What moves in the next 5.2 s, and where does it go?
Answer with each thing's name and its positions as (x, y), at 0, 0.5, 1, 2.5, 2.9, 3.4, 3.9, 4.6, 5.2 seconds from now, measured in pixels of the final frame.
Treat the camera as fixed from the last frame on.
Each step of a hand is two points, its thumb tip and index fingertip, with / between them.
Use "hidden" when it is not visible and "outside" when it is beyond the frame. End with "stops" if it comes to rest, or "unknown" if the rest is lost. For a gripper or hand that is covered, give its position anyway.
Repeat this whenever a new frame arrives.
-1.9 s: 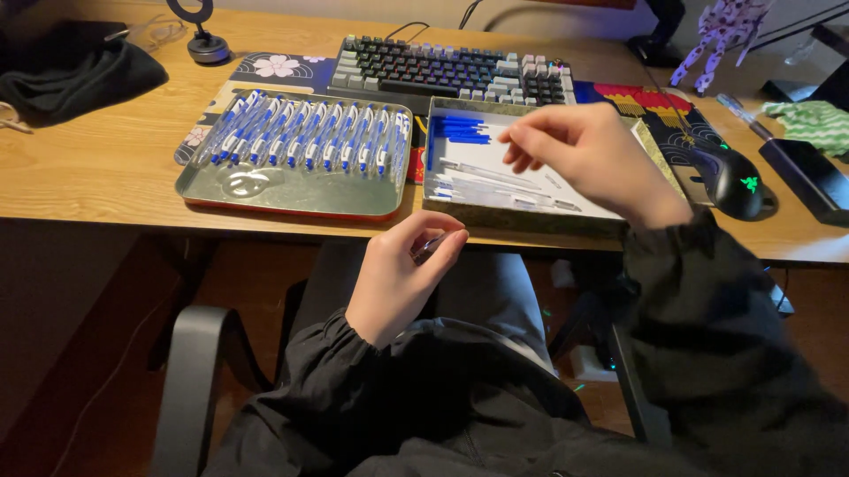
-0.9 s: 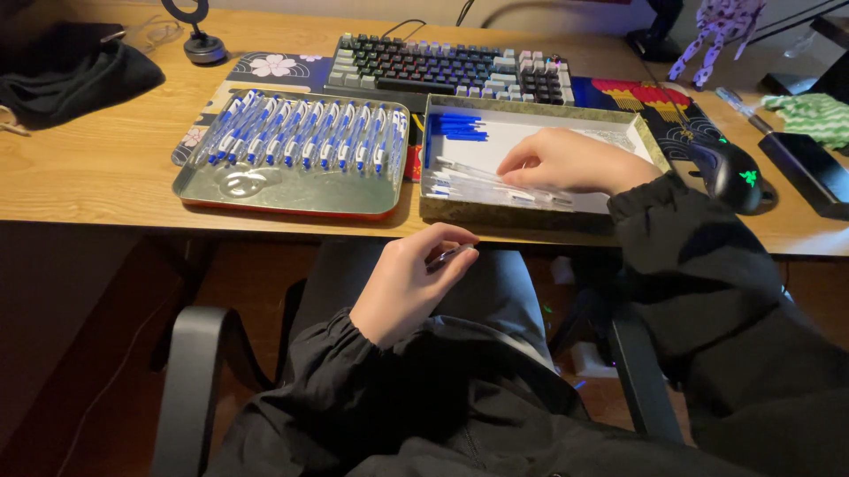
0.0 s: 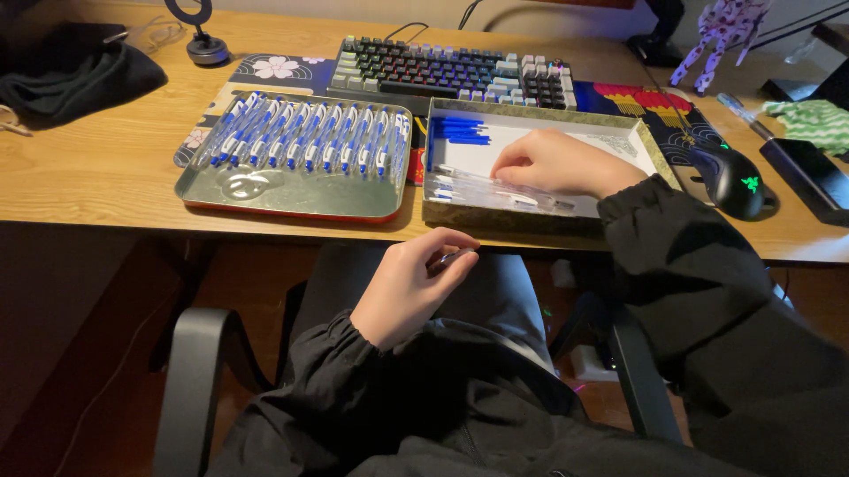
clear pen barrel with white clip: (444, 260) (427, 233) (397, 109) (448, 243) (440, 244) (435, 244) (433, 243) (436, 244) (452, 241)
blue pen plunger: hidden hidden (478, 139) (504, 209) (493, 210) (491, 212) (483, 215) (484, 219) (475, 233)
left hand: (472, 258)/(477, 244) (454, 231)/(455, 215) (349, 42)/(349, 35) (480, 238)/(481, 222) (477, 233)/(478, 217) (474, 226)/(473, 214) (469, 227)/(471, 217) (472, 233)/(473, 219) (478, 245)/(471, 221)
right hand: (501, 177)/(492, 178) (490, 153)/(483, 154) (476, 144)/(469, 138) (494, 217)/(497, 205) (484, 209)/(488, 207) (479, 215)/(483, 214) (495, 200)/(493, 201) (496, 205)/(497, 207) (485, 229)/(483, 225)

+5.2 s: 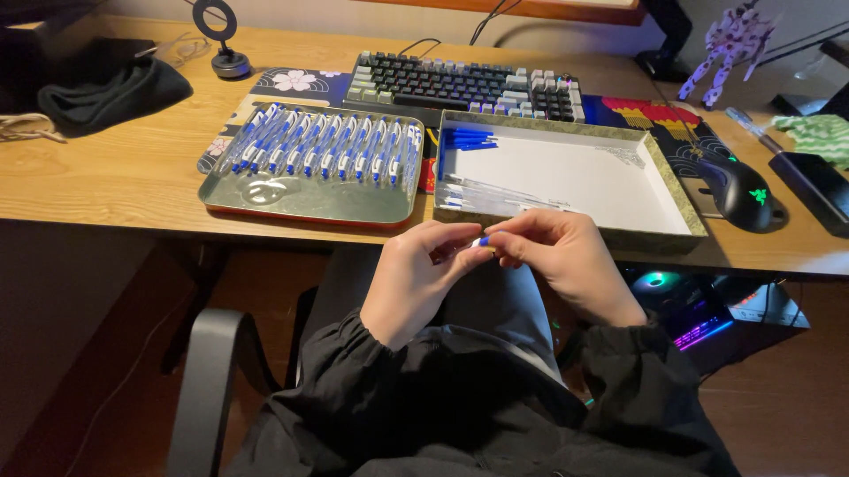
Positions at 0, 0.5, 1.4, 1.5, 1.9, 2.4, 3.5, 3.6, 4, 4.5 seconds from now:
blue pen plunger: (484, 241) (510, 218) (511, 222) (510, 221) (511, 226) (513, 217) (511, 219) (509, 217) (515, 234) (520, 232)
left hand: (486, 253)/(480, 229) (468, 246)/(472, 230) (467, 250)/(475, 233) (469, 249)/(476, 231) (472, 251)/(479, 235) (460, 240)/(472, 235) (460, 243)/(471, 233) (457, 241)/(470, 233) (463, 249)/(468, 239) (464, 247)/(472, 239)
right hand: (493, 237)/(492, 233) (520, 204)/(505, 215) (524, 210)/(487, 218) (524, 210)/(488, 217) (523, 215)/(493, 217) (533, 203)/(486, 208) (532, 203)/(482, 215) (533, 201)/(483, 213) (521, 217)/(485, 226) (528, 209)/(480, 222)

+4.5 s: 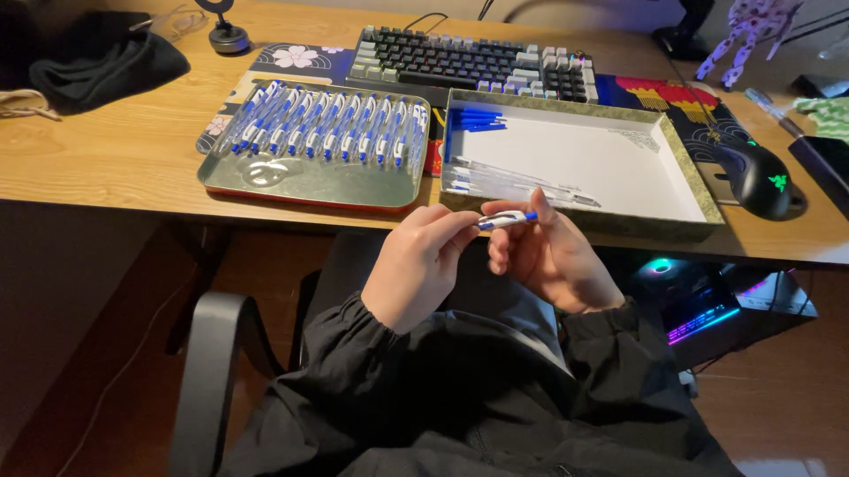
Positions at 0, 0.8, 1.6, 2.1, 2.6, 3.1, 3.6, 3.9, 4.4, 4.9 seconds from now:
clear pen barrel with white clip: (480, 225) (403, 180) (285, 100) (276, 92) hidden hidden hidden hidden hidden hidden
blue pen plunger: (528, 216) (448, 159) hidden hidden hidden hidden hidden hidden hidden hidden
left hand: (470, 231)/(478, 223) (400, 194)/(408, 179) (272, 97)/(286, 101) (272, 118)/(281, 100) (279, 109)/(284, 123) (404, 137)/(410, 140) (432, 160)/(439, 161) (427, 177)/(436, 176) (432, 183)/(439, 180) (468, 205)/(474, 189)
right hand: (537, 192)/(486, 206) (546, 184)/(509, 184) (534, 191)/(515, 193) (536, 189)/(517, 191) (540, 188)/(520, 190) (575, 146)/(565, 140) (609, 195)/(606, 199) (613, 207)/(615, 217) (620, 212)/(622, 220) (523, 180)/(519, 177)

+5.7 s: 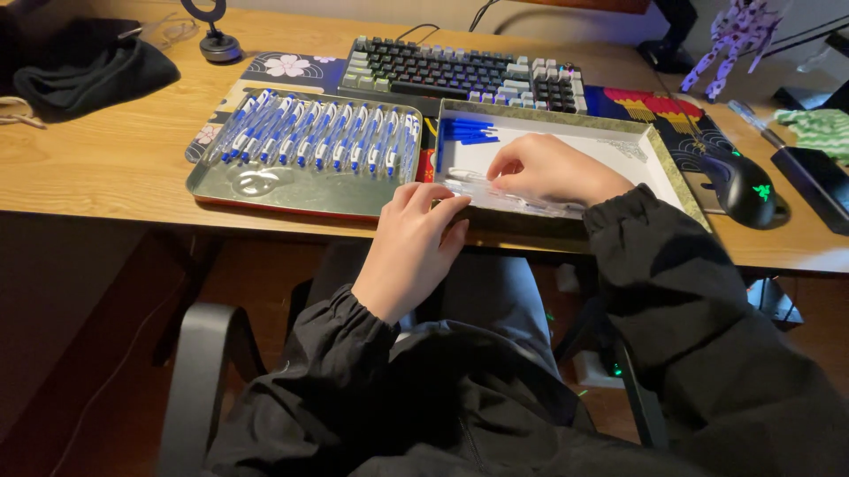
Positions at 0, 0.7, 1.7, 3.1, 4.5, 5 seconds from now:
clear pen barrel with white clip: (494, 184) (440, 189) (408, 187) (389, 223) (452, 240) (450, 239)
left hand: (460, 225)/(465, 203) (433, 177)/(441, 171) (408, 181)/(390, 156) (399, 178)/(417, 205) (478, 239)/(481, 215) (482, 238)/(474, 222)
right hand: (497, 186)/(491, 180) (468, 196)/(458, 193) (472, 171)/(466, 153) (612, 147)/(618, 155) (504, 215)/(483, 194) (494, 217)/(482, 200)

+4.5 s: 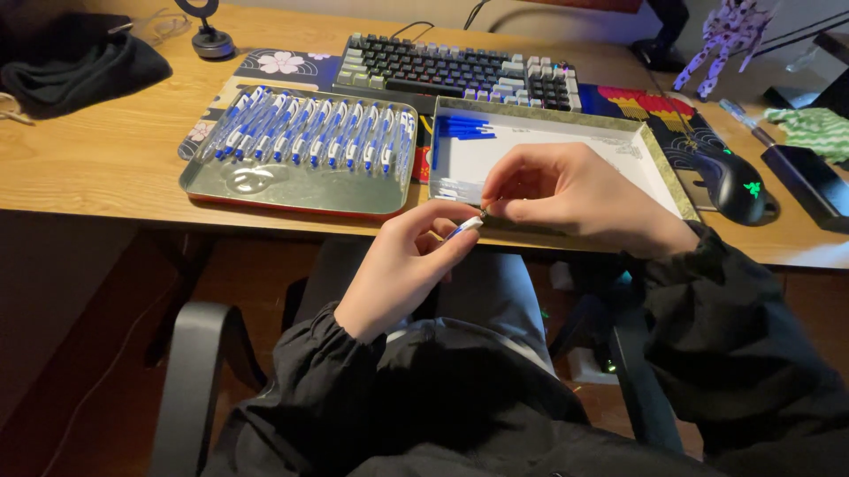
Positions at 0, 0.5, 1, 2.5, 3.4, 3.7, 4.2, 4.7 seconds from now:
thin blue ink refill: (611, 219) (611, 219) (611, 219) (659, 142) (548, 182) (548, 185) (536, 190) (527, 197)
left hand: (475, 238)/(477, 214) (478, 237)/(470, 221) (474, 231)/(471, 231) (470, 235)/(476, 225) (472, 246)/(483, 237) (468, 240)/(475, 230) (466, 239)/(476, 227) (465, 242)/(473, 218)
right hand: (500, 214)/(479, 193) (491, 216)/(478, 200) (541, 175)/(543, 179) (648, 119)/(627, 113) (520, 197)/(519, 189) (520, 201)/(518, 193) (510, 206)/(506, 199) (504, 210)/(501, 203)

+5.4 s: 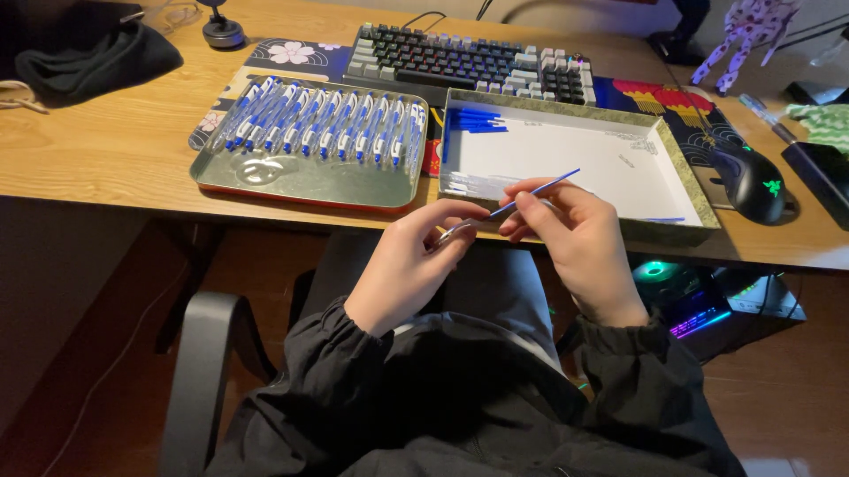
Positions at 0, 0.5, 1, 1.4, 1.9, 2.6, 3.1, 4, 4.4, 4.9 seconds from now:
thin blue ink refill: (516, 203) (512, 207) (487, 220) hidden hidden hidden hidden hidden hidden hidden
blue pen plunger: hidden hidden hidden hidden (491, 147) (529, 165) (515, 209) (497, 232) (508, 230) (495, 223)
left hand: (471, 237)/(485, 213) (467, 229)/(481, 212) (471, 233)/(478, 201) (468, 227)/(474, 198) (459, 226)/(465, 197) (482, 231)/(484, 232) (490, 235)/(493, 221) (481, 240)/(481, 225) (482, 242)/(483, 228) (479, 235)/(483, 221)
right hand: (520, 196)/(509, 191) (585, 168)/(523, 187) (534, 185)/(519, 179) (490, 149)/(490, 128) (504, 150)/(508, 155) (525, 158)/(518, 170) (521, 198)/(520, 192) (495, 238)/(487, 227) (494, 237)/(492, 220) (506, 222)/(501, 213)

